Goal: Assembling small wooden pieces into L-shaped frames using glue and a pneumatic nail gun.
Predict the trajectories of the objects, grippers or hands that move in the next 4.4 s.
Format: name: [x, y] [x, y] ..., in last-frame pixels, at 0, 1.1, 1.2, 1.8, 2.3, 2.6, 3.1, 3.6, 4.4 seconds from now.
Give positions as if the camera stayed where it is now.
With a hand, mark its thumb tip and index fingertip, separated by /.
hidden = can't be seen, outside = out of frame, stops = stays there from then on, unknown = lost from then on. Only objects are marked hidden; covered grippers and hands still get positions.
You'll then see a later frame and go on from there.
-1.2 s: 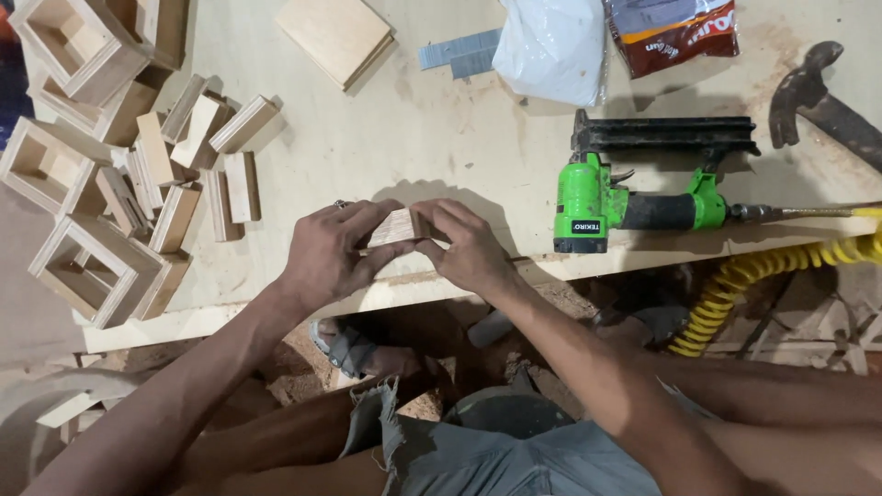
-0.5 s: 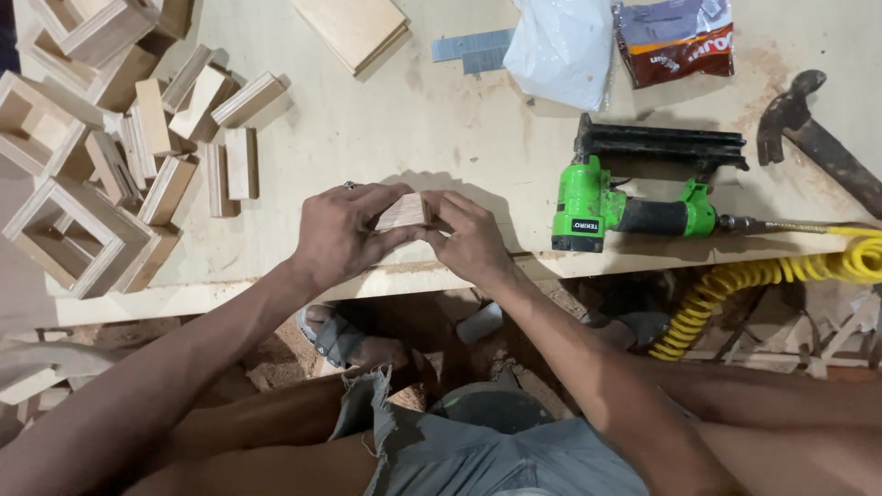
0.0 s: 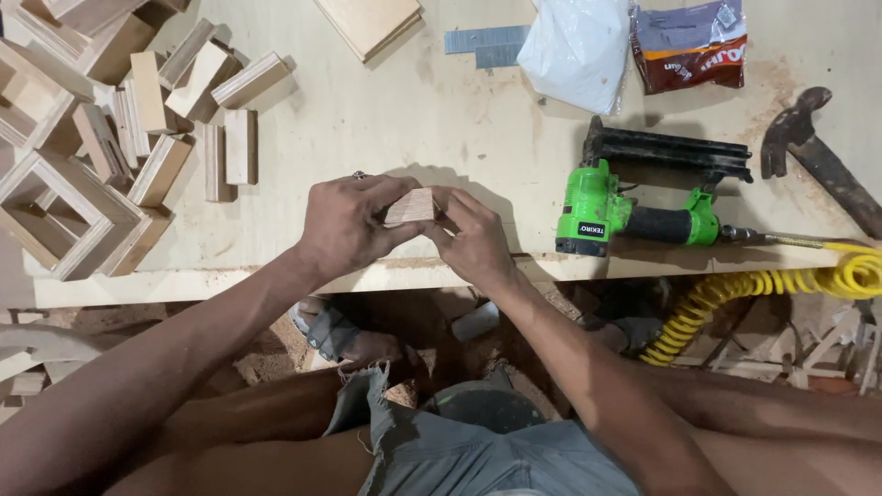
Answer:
right hand: [420, 220]/[424, 197] [410, 230]/[443, 152] [410, 230]/[441, 154] [412, 230]/[445, 161] [415, 231]/[430, 193] [435, 241]/[431, 214] [449, 246]/[430, 217] [453, 243]/[430, 213] [633, 240]/[639, 140]

